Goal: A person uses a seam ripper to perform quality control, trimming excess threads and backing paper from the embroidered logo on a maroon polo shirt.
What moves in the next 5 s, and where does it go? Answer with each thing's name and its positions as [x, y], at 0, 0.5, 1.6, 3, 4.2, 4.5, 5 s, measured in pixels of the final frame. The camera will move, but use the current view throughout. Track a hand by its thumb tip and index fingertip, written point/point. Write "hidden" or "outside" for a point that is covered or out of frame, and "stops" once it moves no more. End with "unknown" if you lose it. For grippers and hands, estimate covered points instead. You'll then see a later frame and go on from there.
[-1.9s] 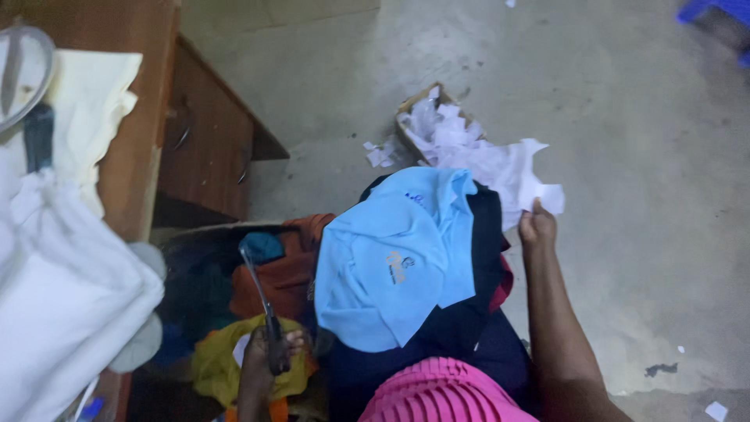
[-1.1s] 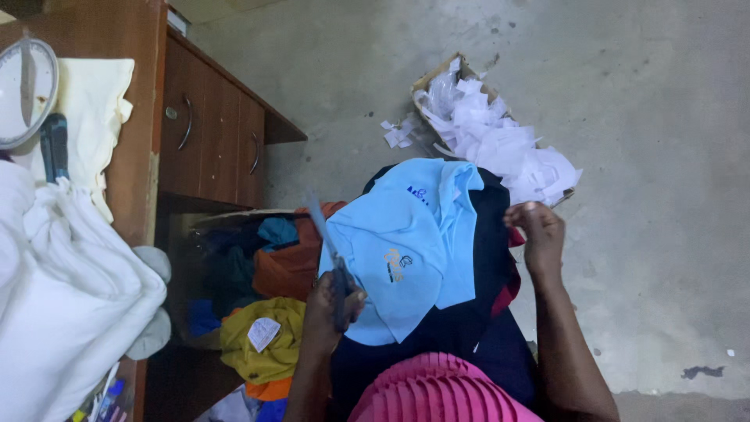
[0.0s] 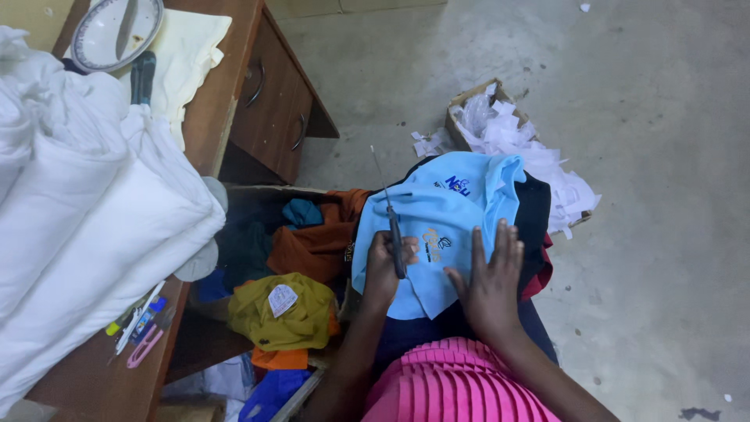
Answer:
black-handled scissors: [393, 223] [376, 244] [373, 205] [399, 211] [432, 317] [439, 308] [453, 293]
light blue polo shirt: [434, 232] [435, 226] [435, 221] [447, 221] [427, 227] stops
white backing paper piece: hidden hidden [444, 236] [433, 238] [500, 200] [515, 203] [498, 226]
left hand: [416, 247]/[399, 239] [405, 262]/[387, 255] [407, 233]/[388, 225] [419, 245]/[397, 237] [425, 353]/[413, 345] [433, 345]/[425, 329] [449, 331]/[437, 316]
right hand: [439, 272]/[469, 234] [445, 253]/[437, 242] [470, 253]/[456, 246] [435, 284]/[447, 262] [506, 205]/[498, 217] [516, 208]/[510, 226] [501, 237]/[499, 223]

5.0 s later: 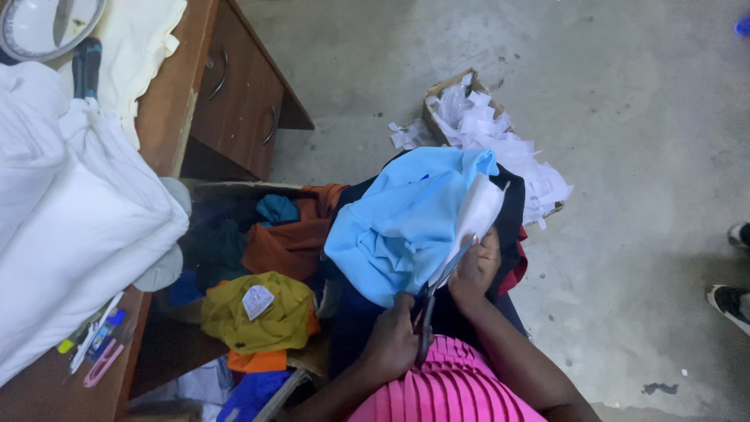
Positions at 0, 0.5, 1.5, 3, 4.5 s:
black-handled scissors: [431, 290] [430, 290] [411, 289] [404, 294] [399, 316]
white backing paper piece: [475, 220] [484, 225] [464, 238] [456, 264] [429, 339]
left hand: [428, 327]/[416, 313] [428, 325]/[413, 312] [404, 326]/[391, 302] [393, 329]/[381, 311] [366, 345]/[367, 317]
right hand: [477, 233]/[475, 218] [477, 257]/[480, 254] [457, 272]/[453, 263] [448, 279]/[447, 269] [449, 279]/[430, 266]

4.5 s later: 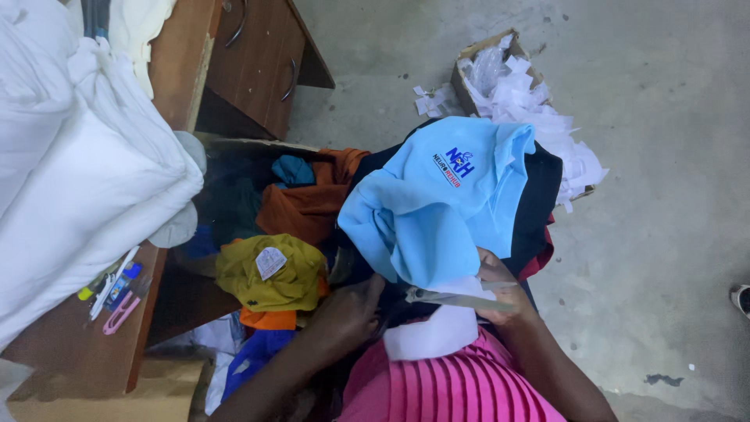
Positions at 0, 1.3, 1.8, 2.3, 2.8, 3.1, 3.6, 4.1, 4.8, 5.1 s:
black-handled scissors: [415, 295] [410, 204] [407, 224] [376, 308] [399, 299] [409, 301] [414, 303] [409, 292] [380, 293] [358, 247]
light blue polo shirt: [434, 202] [444, 193] [447, 191] [440, 193] [444, 194] [446, 196] [445, 200] [442, 201] [475, 195] [455, 189]
white backing paper piece: [443, 321] [470, 294] [463, 270] [467, 281] [458, 297] [460, 304] [454, 309] [443, 315] [548, 283] [451, 293]
left hand: [379, 321]/[382, 294] [453, 239]/[441, 226] [415, 257]/[409, 250] [355, 344]/[348, 325] [373, 328]/[369, 311] [389, 333]/[378, 319] [399, 330]/[388, 307] [386, 319]/[377, 300] [352, 312]/[356, 291] [367, 283]/[357, 268]
right hand: [470, 263]/[450, 248] [466, 279]/[467, 277] [465, 253]/[464, 247] [471, 258]/[463, 242] [454, 286]/[450, 277] [453, 296]/[452, 269] [447, 302]/[445, 275] [451, 292]/[453, 287] [600, 223]/[593, 217] [416, 263]/[434, 251]

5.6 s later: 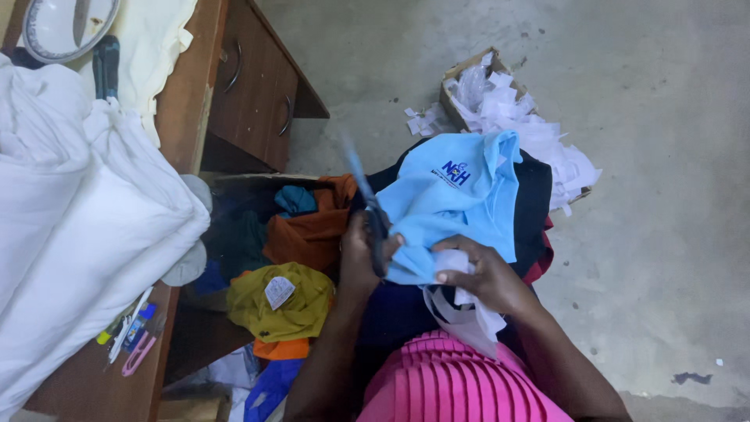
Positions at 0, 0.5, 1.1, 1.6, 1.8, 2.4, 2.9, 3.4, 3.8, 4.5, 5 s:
black-handled scissors: [374, 211] [360, 244] [403, 331] [395, 329] [392, 330] [394, 322] [352, 258] [343, 250] [396, 222] [401, 205] [381, 216]
light blue polo shirt: [448, 205] [443, 210] [436, 208] [436, 214] [440, 209] [438, 211] [426, 212] [426, 212] [426, 212] [430, 218] [425, 272]
white backing paper piece: [466, 299] [452, 309] [455, 301] [431, 328] [426, 327] [417, 327] [574, 202] [558, 162] hidden hidden hidden
left hand: [404, 235]/[382, 223] [400, 266]/[383, 256] [381, 366]/[370, 350] [384, 371]/[372, 351] [379, 369]/[370, 359] [382, 360]/[373, 351] [373, 297]/[368, 279] [347, 253]/[369, 285] [411, 255]/[401, 247] [434, 232]/[398, 216] [427, 280]/[412, 234]
right hand: [438, 275]/[437, 257] [452, 276]/[453, 277] [449, 254]/[440, 253] [424, 310]/[417, 295] [422, 310]/[419, 302] [419, 320]/[424, 287] [607, 181]/[603, 172] [581, 159]/[577, 174] [583, 144]/[578, 145] [419, 262]/[423, 258] [426, 301]/[429, 311]

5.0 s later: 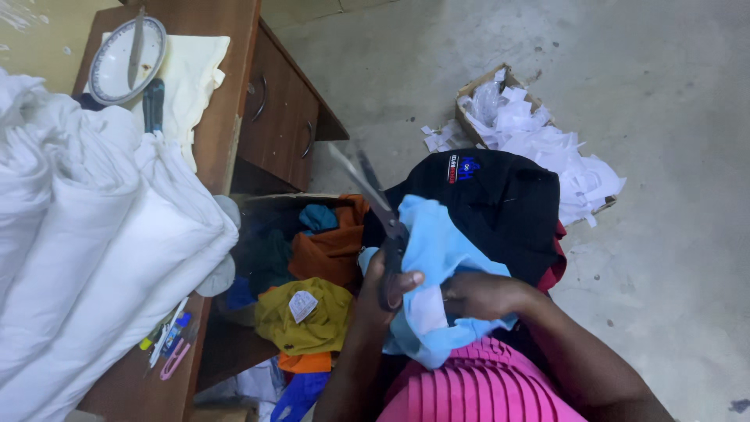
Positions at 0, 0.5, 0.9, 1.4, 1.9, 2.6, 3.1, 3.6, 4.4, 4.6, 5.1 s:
black-handled scissors: [391, 225] [370, 233] [340, 224] [419, 246] [404, 228] [426, 250] [436, 209] [413, 345] [436, 308] [440, 306] [449, 297]
light blue polo shirt: [439, 281] [445, 280] [443, 294] [438, 286] [440, 259] [434, 263] [458, 231] [450, 232] stops
white backing sheet with stitched logo: hidden hidden [466, 246] [482, 224] [466, 232] [466, 247] [480, 243] [473, 230] [461, 242] [464, 242] [472, 250]
left hand: [436, 284]/[422, 241] [407, 267]/[393, 238] [376, 239]/[358, 235] [441, 276]/[420, 259] [423, 246]/[406, 237] [452, 286]/[438, 273] [444, 242]/[431, 233] [406, 383]/[390, 368] [429, 350]/[418, 336] [435, 344]/[423, 330] [448, 332]/[436, 317]
right hand: [440, 308]/[443, 318] [435, 274]/[434, 273] [504, 226]/[512, 241] [531, 201]/[526, 205] [465, 268]/[479, 239] [467, 244]/[468, 255] [464, 237]/[477, 250] [475, 215]/[471, 227] [469, 246]/[465, 236] [468, 250]/[468, 233] [468, 262]/[470, 251]

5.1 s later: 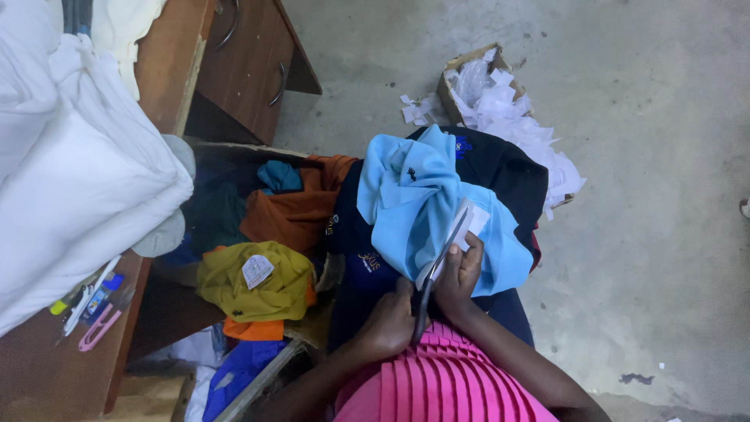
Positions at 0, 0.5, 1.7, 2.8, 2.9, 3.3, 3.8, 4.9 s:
black-handled scissors: [429, 281] [438, 260] [398, 176] [378, 222] [380, 221] [429, 216] [406, 290] [429, 273]
light blue polo shirt: [434, 213] [435, 212] [454, 212] [412, 191] [414, 192] [416, 187] [416, 198] [423, 199]
white backing sheet with stitched logo: [459, 237] [456, 236] [434, 234] [443, 208] [429, 202] [455, 210] [495, 205] [496, 233]
left hand: [425, 317]/[414, 301] [435, 306]/[423, 288] [420, 202]/[400, 183] [420, 247]/[395, 233] [408, 236]/[383, 229] [413, 248]/[399, 230] [401, 325]/[396, 306] [413, 313]/[405, 290]
right hand: [455, 249]/[457, 237] [455, 256]/[450, 248] [548, 138]/[530, 149] [484, 180]/[496, 174] [474, 188]/[487, 176] [410, 250]/[415, 229] [475, 220]/[467, 238] [465, 263]/[458, 266]

